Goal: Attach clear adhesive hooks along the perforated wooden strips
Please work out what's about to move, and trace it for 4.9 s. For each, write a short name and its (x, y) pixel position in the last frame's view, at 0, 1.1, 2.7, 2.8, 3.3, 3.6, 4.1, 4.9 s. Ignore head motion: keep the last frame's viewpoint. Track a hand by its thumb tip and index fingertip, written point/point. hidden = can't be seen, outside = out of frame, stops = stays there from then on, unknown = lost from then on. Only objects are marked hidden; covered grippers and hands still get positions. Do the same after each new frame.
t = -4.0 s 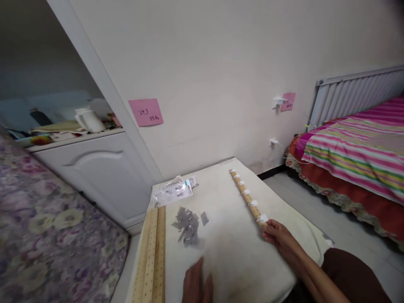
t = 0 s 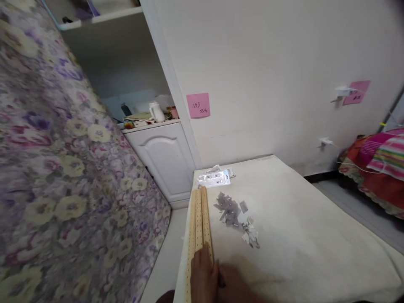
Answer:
right hand: (211, 291)/(208, 288) (243, 288)/(242, 283) unknown

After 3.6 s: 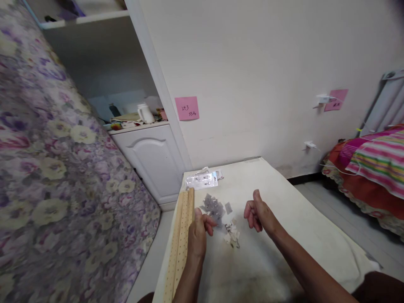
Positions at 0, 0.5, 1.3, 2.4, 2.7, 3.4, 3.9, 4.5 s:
perforated wooden strip: (189, 229) (189, 229) (189, 229) (198, 234) (209, 230) (255, 265) (255, 257) (251, 254)
left hand: (197, 211)/(215, 226) (199, 210)/(217, 227) (206, 211)/(220, 226) (202, 262)/(194, 256) (227, 277)/(211, 258) (215, 262)/(202, 245) (213, 262)/(206, 246) (212, 259)/(208, 243)
right hand: (255, 191)/(247, 217) (255, 194)/(247, 220) (255, 196)/(247, 221) (204, 259)/(203, 250) (215, 255)/(213, 246) (302, 293)/(285, 273) (301, 268)/(288, 260) (293, 267)/(281, 255)

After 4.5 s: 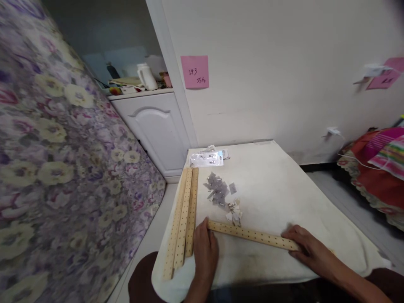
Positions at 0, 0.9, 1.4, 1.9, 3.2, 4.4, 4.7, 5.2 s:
perforated wooden strip: (252, 236) (268, 241) (269, 246) (270, 246) (267, 244) (270, 242) stops
white square adhesive hook: hidden (237, 214) (226, 218) (216, 220) (213, 226) stops
left hand: (211, 233)/(208, 219) (210, 233)/(208, 219) (208, 240)/(207, 226) (207, 244)/(208, 232) (211, 242)/(212, 234) (211, 236)/(214, 239) stops
right hand: (293, 251)/(282, 239) (241, 219)/(244, 221) (228, 222)/(232, 221) (218, 223)/(219, 218) (215, 221)/(216, 222) stops

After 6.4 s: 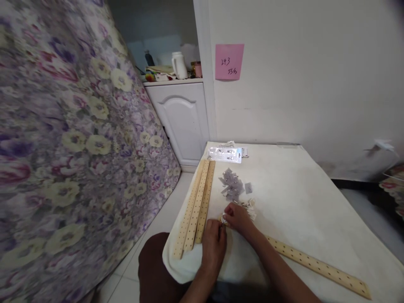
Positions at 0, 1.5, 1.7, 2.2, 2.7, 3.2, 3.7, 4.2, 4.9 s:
white square adhesive hook: (224, 219) (236, 224) stops
white square adhesive hook: hidden (248, 219) (249, 218) (247, 236) (255, 240) (257, 240) (251, 234) (250, 229) (250, 228)
left hand: (222, 227)/(224, 233) (222, 236)/(223, 227) (222, 236)/(222, 227) (243, 242)/(241, 236) (244, 243)/(243, 245) (243, 242)/(242, 245) (242, 237)/(242, 239) stops
right hand: (227, 217)/(226, 215) (249, 221)/(248, 224) (248, 220)/(247, 223) (242, 235)/(241, 238) (244, 241)/(244, 246) (253, 235)/(251, 237) (247, 225)/(245, 225) (248, 222)/(245, 223) (248, 221)/(245, 223)

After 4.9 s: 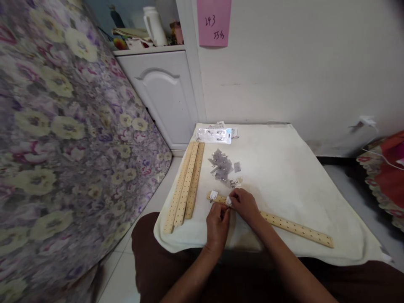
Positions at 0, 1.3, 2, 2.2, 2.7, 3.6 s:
perforated wooden strip: (268, 218) (268, 218) (268, 218) (268, 218) (267, 218) (259, 219)
right hand: (234, 198)/(231, 199) (231, 202)/(231, 200) (231, 202)/(231, 200) (231, 202)/(230, 197) (254, 214)/(253, 206) (248, 215)/(248, 210)

